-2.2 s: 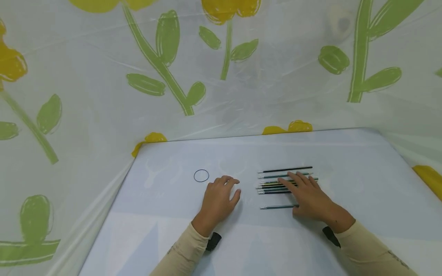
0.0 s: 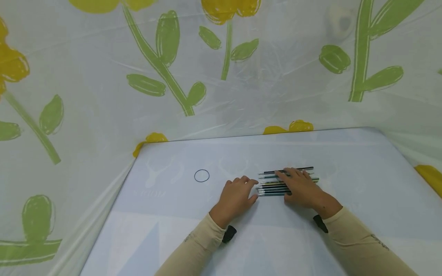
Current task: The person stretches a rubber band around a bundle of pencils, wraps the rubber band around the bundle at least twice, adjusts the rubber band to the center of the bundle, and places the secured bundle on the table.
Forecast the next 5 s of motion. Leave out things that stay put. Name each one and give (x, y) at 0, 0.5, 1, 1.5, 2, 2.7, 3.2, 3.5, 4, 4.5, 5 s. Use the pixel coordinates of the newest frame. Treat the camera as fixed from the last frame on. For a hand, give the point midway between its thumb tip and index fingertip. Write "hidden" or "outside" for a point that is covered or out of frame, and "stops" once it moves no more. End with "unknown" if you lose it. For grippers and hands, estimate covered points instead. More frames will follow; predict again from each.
bundle of thin pencils: (285, 185) (285, 183) (285, 185) (285, 185) (286, 186) (284, 190) (283, 193) (282, 194) (282, 197) stops
left hand: (256, 191) (261, 194) (260, 195) (260, 194) (261, 194) (261, 194) (261, 195) (260, 195) (259, 198) (259, 200) (258, 202)
right hand: (279, 185) (279, 185) (283, 185) (283, 185) (284, 186) (282, 192) (281, 195) (281, 196) (282, 199) (282, 201) (282, 203)

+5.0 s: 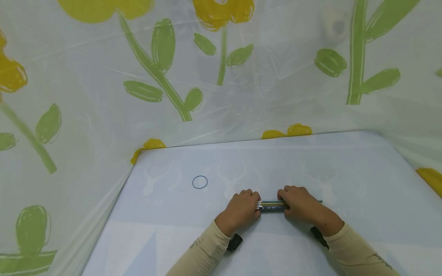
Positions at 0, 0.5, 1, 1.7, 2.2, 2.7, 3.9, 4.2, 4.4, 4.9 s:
left hand: (257, 208) (258, 209) (257, 209) (256, 210) (255, 207) (266, 201) (255, 176) (258, 178) (256, 178) (258, 187)

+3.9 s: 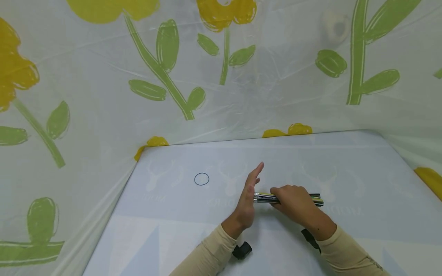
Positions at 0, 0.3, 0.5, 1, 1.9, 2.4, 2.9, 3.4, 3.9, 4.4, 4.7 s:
left hand: (256, 174) (258, 176) (257, 176) (258, 185) (258, 184) (253, 181) (257, 179) (258, 179) (230, 172) (210, 178) (207, 184)

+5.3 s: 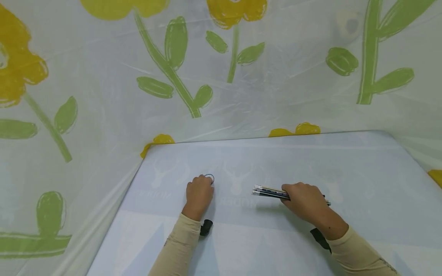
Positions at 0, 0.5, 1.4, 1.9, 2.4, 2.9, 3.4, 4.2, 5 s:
blue rubber band: (209, 178) (212, 182) (234, 182) (253, 189) (257, 188) (259, 185) (260, 181) (262, 186) (264, 183)
left hand: (211, 188) (209, 189) (229, 186) (248, 192) (252, 193) (255, 193) (256, 192) (264, 201) (256, 192)

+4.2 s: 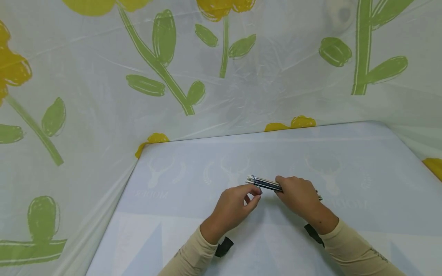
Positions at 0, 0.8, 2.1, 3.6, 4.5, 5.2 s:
blue rubber band: (256, 182) (257, 180) (257, 177) (251, 193) (252, 196) (253, 184)
left hand: (260, 197) (251, 189) (256, 193) (247, 186) (250, 192) (252, 182)

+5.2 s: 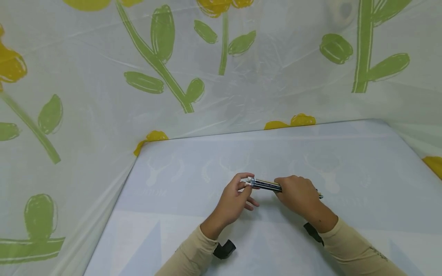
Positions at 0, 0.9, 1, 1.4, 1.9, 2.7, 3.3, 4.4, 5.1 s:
blue rubber band: (253, 182) (252, 185) (252, 186) (252, 185) (255, 185) (253, 191) (253, 194) (257, 190) (257, 193)
left hand: (252, 181) (247, 181) (247, 181) (249, 181) (256, 185) (257, 193) (261, 195) stops

